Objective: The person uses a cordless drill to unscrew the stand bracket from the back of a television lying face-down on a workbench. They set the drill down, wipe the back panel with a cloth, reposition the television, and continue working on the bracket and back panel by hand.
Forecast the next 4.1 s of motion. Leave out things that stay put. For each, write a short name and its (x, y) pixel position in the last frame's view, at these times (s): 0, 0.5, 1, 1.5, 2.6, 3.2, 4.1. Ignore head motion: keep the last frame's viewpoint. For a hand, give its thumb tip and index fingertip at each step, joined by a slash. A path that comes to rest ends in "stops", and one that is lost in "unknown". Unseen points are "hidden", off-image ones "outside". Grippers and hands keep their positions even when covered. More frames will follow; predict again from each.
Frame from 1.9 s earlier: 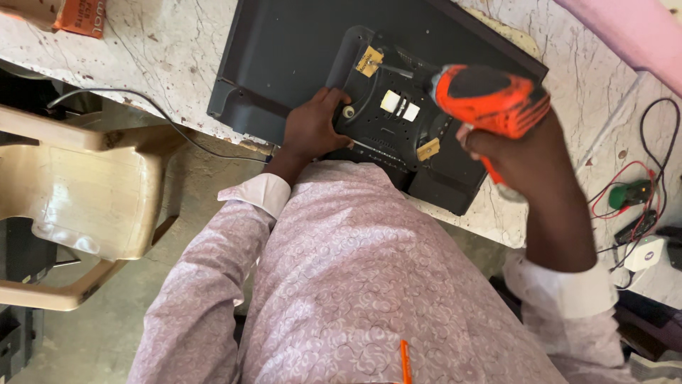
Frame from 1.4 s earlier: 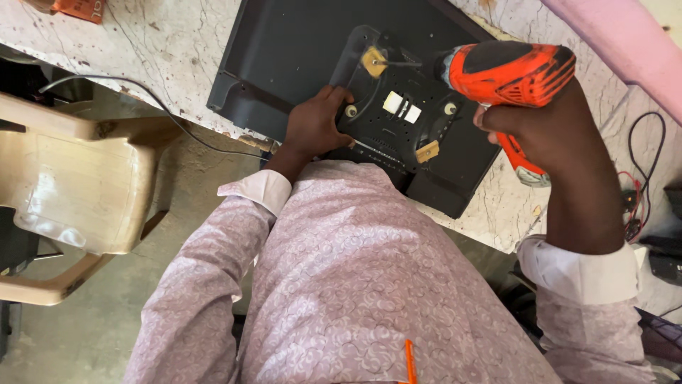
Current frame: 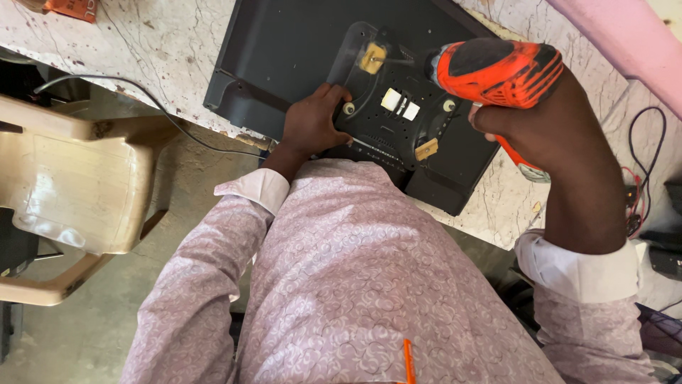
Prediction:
orange cordless drill: (497, 80) (499, 80) (504, 94) (564, 173) (491, 215) (491, 217) (479, 210)
small tan spacer block: (372, 59) (372, 59) (372, 59) (372, 59) (372, 59) (368, 88) (336, 118)
small tan spacer block: (426, 149) (426, 149) (426, 149) (426, 149) (426, 149) (426, 149) (410, 140)
left hand: (349, 143)/(346, 99) (350, 142)/(348, 100) (353, 142)/(351, 103) (365, 140)/(364, 107) (401, 170)/(404, 137) (402, 113)/(402, 101) (356, 116)/(355, 121)
right hand: (477, 119)/(480, 74) (482, 123)/(480, 87) (487, 133)/(488, 102) (539, 195)/(557, 154) (510, 232)/(530, 210) (507, 235)/(530, 217) (408, 165)/(444, 144)

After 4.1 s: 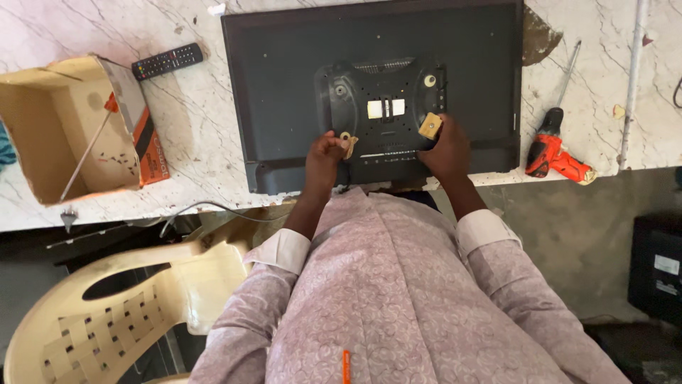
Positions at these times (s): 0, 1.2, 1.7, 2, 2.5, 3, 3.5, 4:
black metal mounting bracket: (386, 108) (328, 120) (87, 114) (21, 108) outside (18, 128) (12, 138) (12, 138)
small tan spacer block: (350, 146) (308, 170) (107, 173) (68, 167) (75, 167) (87, 152) hidden hidden
small tan spacer block: (430, 126) (388, 113) (148, 93) (67, 73) (30, 75) (42, 89) (45, 96) (47, 105)
left hand: (344, 141)/(347, 144) (299, 185)/(304, 183) (7, 186)/(19, 186) outside outside outside outside (191, 149)/(181, 130)
right hand: (419, 152)/(439, 116) (386, 154)/(393, 109) (96, 131)/(68, 86) (20, 105)/outside outside (1, 83)/outside (160, 91)/(154, 62) (380, 194)/(399, 178)

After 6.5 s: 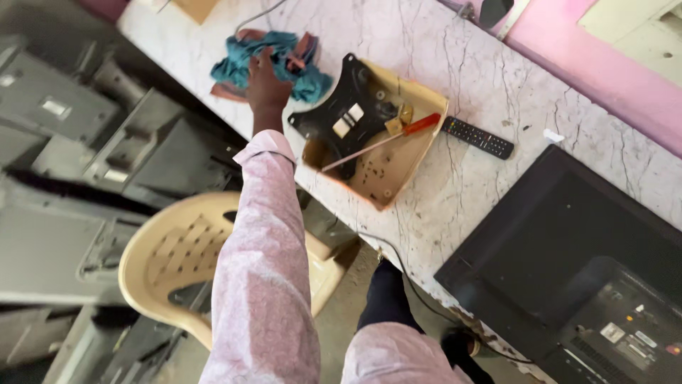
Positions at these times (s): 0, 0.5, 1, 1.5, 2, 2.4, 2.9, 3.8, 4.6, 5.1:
teal and orange cloth: (269, 66) (238, 62) (441, 244) outside (579, 332) outside (613, 327) outside (523, 283) (214, 111)
left hand: (296, 81)/(268, 31) (219, 55)/(220, 48) (411, 286)/(430, 272) (441, 382)/(445, 360) (329, 310)/(313, 303) (336, 309)/(323, 305) (389, 366)/(375, 357) (340, 252)/(338, 269) (455, 287)/(457, 256) (255, 131)/(230, 102)

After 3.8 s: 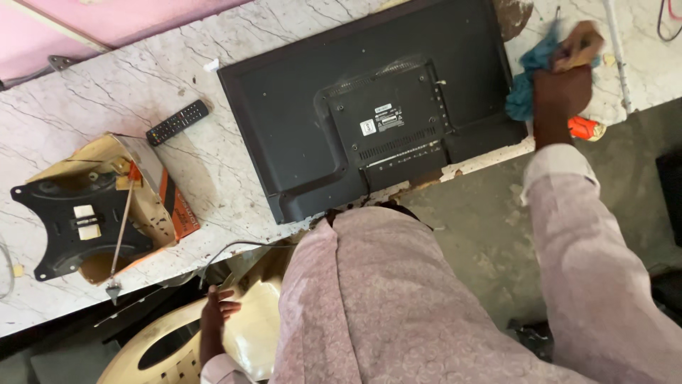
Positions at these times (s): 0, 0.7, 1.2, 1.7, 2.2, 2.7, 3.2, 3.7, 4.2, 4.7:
orange cordless drill: (581, 127) (581, 127) (581, 127) (581, 127) (581, 127) (581, 127) (551, 109) (650, 94) (572, 174) (607, 143)
black flat-screen television: (373, 105) (373, 105) (373, 105) (373, 105) (373, 105) (373, 96) (385, 97) (385, 97) (389, 95) (373, 100)
teal and orange cloth: (549, 66) (192, 187) outside outside outside (10, 235) (27, 228) (27, 228) (27, 228) hidden
left hand: (213, 278)/(238, 285) (246, 215)/(234, 196) outside (48, 229)/outside (341, 211)/(327, 168) (324, 200)/(323, 177) (327, 200)/(325, 176) (331, 198)/(325, 169) (336, 205)/(331, 172) (334, 164)/(273, 146)
right hand: (531, 62)/(546, 63) (252, 207)/(231, 154) (355, 175)/(350, 156) (446, 176)/(452, 158) (463, 169)/(468, 131) (501, 142)/(494, 119) (551, 121)/(560, 88) (600, 109)/(609, 104) (558, 173)/(549, 170) (590, 168)/(566, 160)

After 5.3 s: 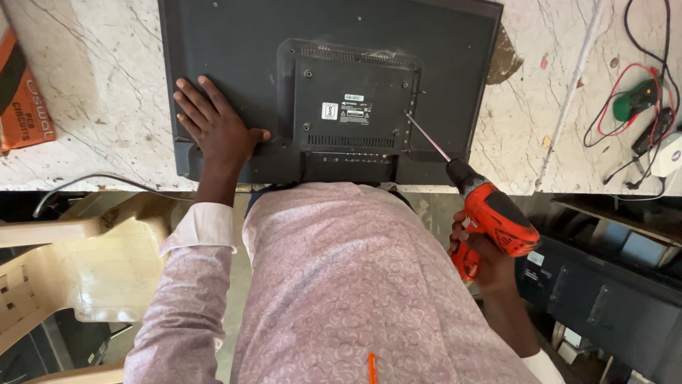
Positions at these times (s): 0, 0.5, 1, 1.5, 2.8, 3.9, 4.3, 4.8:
orange cordless drill: (492, 219) (495, 220) (494, 221) (498, 218) (489, 209) (541, 166) (543, 163) (556, 154)
right hand: (464, 236)/(462, 218) (466, 237)/(463, 218) (466, 238)/(462, 219) (469, 234)/(465, 217) (476, 232)/(485, 215) (519, 198)/(516, 188) (518, 197)/(513, 187) (525, 186)/(513, 163)

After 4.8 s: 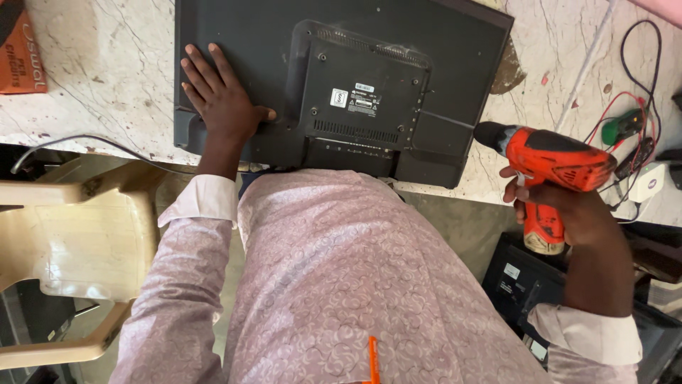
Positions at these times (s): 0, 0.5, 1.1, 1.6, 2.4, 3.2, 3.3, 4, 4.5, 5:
orange cordless drill: (554, 166) (570, 204) (510, 207) (484, 186) (427, 205) (501, 204) (504, 200) (479, 181) (478, 181) (489, 186)
black flat-screen television: (342, 75) (342, 75) (342, 75) (342, 75) (342, 75) (342, 75) (342, 75) (342, 75) (342, 75) (363, 86)
left hand: (275, 113)/(207, 48) (306, 85)/(303, 74) (331, 107)/(324, 128) (186, 63)/(185, 76) (55, 15)/outside (248, 158)/(256, 125) (246, 158)/(255, 127) (231, 105)/(198, 66) (302, 84)/(287, 53) (256, 172)/(248, 106)
right hand: (522, 194)/(512, 172) (539, 235)/(515, 206) (484, 236)/(462, 212) (456, 210)/(445, 188) (398, 222)/(396, 198) (497, 206)/(486, 197) (495, 200)/(492, 197) (473, 190)/(491, 173) (469, 190)/(496, 173) (418, 191)/(439, 157)

